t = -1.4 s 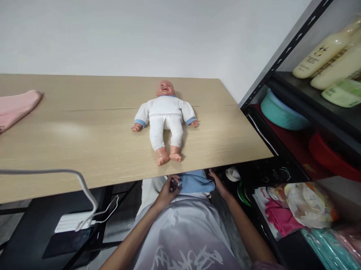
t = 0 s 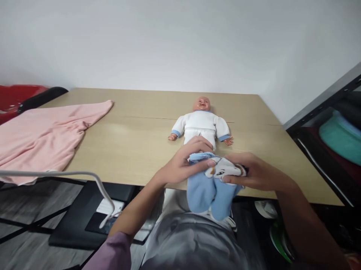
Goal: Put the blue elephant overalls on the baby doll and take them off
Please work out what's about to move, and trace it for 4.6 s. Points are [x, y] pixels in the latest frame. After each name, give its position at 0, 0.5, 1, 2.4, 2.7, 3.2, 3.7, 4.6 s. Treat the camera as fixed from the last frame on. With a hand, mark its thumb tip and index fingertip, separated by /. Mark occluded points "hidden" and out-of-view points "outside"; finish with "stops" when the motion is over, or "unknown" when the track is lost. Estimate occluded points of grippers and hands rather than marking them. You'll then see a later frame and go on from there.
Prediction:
blue elephant overalls: [213, 184] [211, 170] [206, 171] [197, 176] [196, 177] [193, 175] [195, 167] [200, 165]
left hand: [215, 164]/[213, 162] [207, 156]/[209, 147] [195, 162]/[190, 159] [181, 182]/[187, 181] [191, 174]/[188, 173] [187, 174]/[186, 176] [186, 164]/[184, 161] [182, 150]/[184, 149]
right hand: [222, 180]/[225, 172] [215, 151]/[215, 147] [213, 168]/[202, 155] unknown

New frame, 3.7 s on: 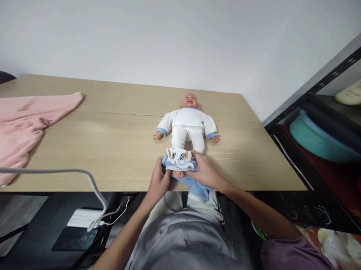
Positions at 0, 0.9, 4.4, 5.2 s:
blue elephant overalls: [183, 167] [188, 165] [210, 155] [205, 171]
left hand: [174, 164]/[172, 161] [170, 150]/[171, 148] [212, 153]/[211, 154] [205, 169]/[206, 160]
right hand: [185, 169]/[183, 155] [193, 162]/[195, 153] [220, 156]/[219, 153] [217, 172]/[218, 167]

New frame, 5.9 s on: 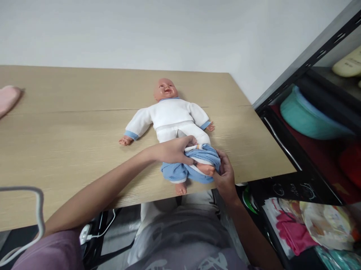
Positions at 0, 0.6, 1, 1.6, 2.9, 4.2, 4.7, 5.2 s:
blue elephant overalls: [193, 164] [184, 162] [183, 159] [180, 153] [174, 140] [175, 140] [174, 135] [175, 138]
left hand: [194, 163]/[197, 150] [192, 170]/[183, 158] [164, 162]/[166, 152] [165, 144]/[164, 139] [163, 119]/[158, 121] [158, 126]/[159, 126] [157, 121]/[161, 118] [151, 119]/[153, 119]
right hand: [205, 166]/[212, 153] [201, 164]/[200, 155] [199, 145]/[199, 143] [191, 138]/[194, 136] [184, 123]/[189, 124] [195, 129]/[196, 130] [193, 123]/[191, 118] [197, 124]/[198, 123]

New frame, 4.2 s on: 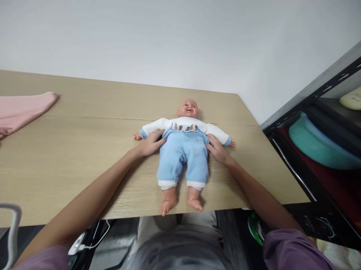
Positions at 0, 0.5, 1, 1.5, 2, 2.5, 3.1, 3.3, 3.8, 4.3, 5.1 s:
blue elephant overalls: [184, 152] [184, 147] [185, 151] [182, 150] [182, 150] [183, 154] [184, 158] [185, 160] [182, 159] [181, 157] [180, 155]
left hand: [170, 138]/[170, 137] [170, 133]/[173, 130] [165, 131]/[166, 131] [165, 127]/[163, 131] [161, 124]/[161, 128] [161, 126]/[160, 129] [161, 128]/[163, 130] [160, 135]/[162, 134] [151, 133]/[152, 130] [150, 120]/[151, 125] [163, 116]/[162, 122]
right hand: [204, 144]/[205, 145] [203, 138]/[201, 133] [206, 139]/[207, 138] [207, 133]/[206, 133] [205, 135]/[207, 131] [159, 120]/[155, 118] [157, 123]/[154, 121] [163, 118]/[157, 115] [166, 118]/[162, 118] [170, 124]/[172, 122] [177, 119]/[184, 119]

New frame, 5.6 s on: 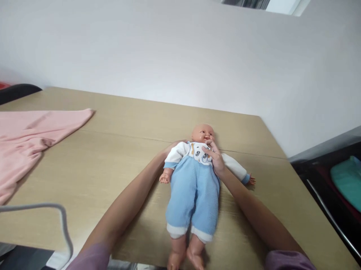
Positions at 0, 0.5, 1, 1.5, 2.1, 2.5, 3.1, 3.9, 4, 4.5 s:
right hand: [201, 148]/[206, 146] [202, 147]/[208, 147] [201, 147]/[207, 147] [206, 153]/[207, 151] [240, 181]/[244, 170] [245, 173]/[250, 162] [217, 166]/[219, 155] [225, 161]/[227, 164] [224, 163]/[226, 165] [226, 157]/[225, 161]

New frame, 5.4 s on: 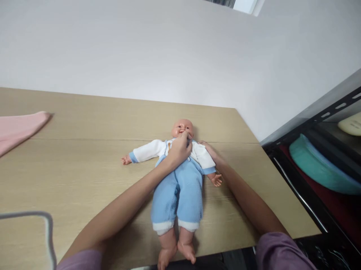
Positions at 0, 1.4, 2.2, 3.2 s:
blue elephant overalls: [179, 185] [182, 185] [182, 182] [171, 179]
baby doll in white outfit: [179, 173] [183, 173] [182, 172] [171, 167]
left hand: [188, 142]/[191, 141] [204, 160]/[201, 158] [208, 159]/[211, 146] [174, 126]/[174, 124]

